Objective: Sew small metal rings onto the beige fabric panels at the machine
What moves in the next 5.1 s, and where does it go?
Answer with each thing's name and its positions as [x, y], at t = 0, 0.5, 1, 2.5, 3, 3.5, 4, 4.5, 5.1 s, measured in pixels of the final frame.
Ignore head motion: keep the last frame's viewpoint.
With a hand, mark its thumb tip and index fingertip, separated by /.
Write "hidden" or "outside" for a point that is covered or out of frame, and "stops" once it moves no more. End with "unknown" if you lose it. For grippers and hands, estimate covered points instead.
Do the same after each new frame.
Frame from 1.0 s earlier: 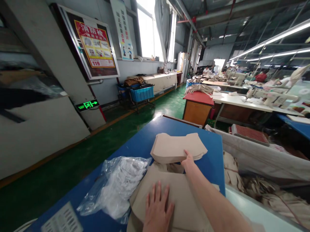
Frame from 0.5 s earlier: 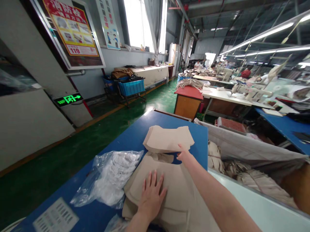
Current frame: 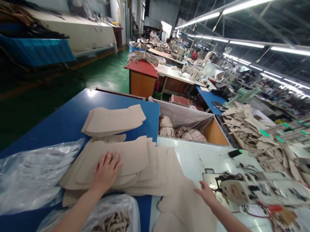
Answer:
beige fabric panel: [191, 206] [191, 211] hidden [177, 178] [138, 175] [101, 171] hidden hidden hidden
beige fabric panel: [167, 224] [167, 224] [167, 224] hidden hidden outside [86, 182] [103, 161] hidden
left hand: [118, 163]/[117, 154] [125, 171]/[123, 160] [126, 173]/[123, 161] unknown

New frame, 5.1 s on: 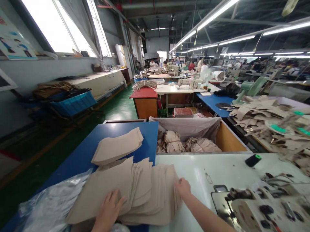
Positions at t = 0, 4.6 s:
beige fabric panel: [170, 192] outside
right hand: [175, 181]/[178, 181] outside

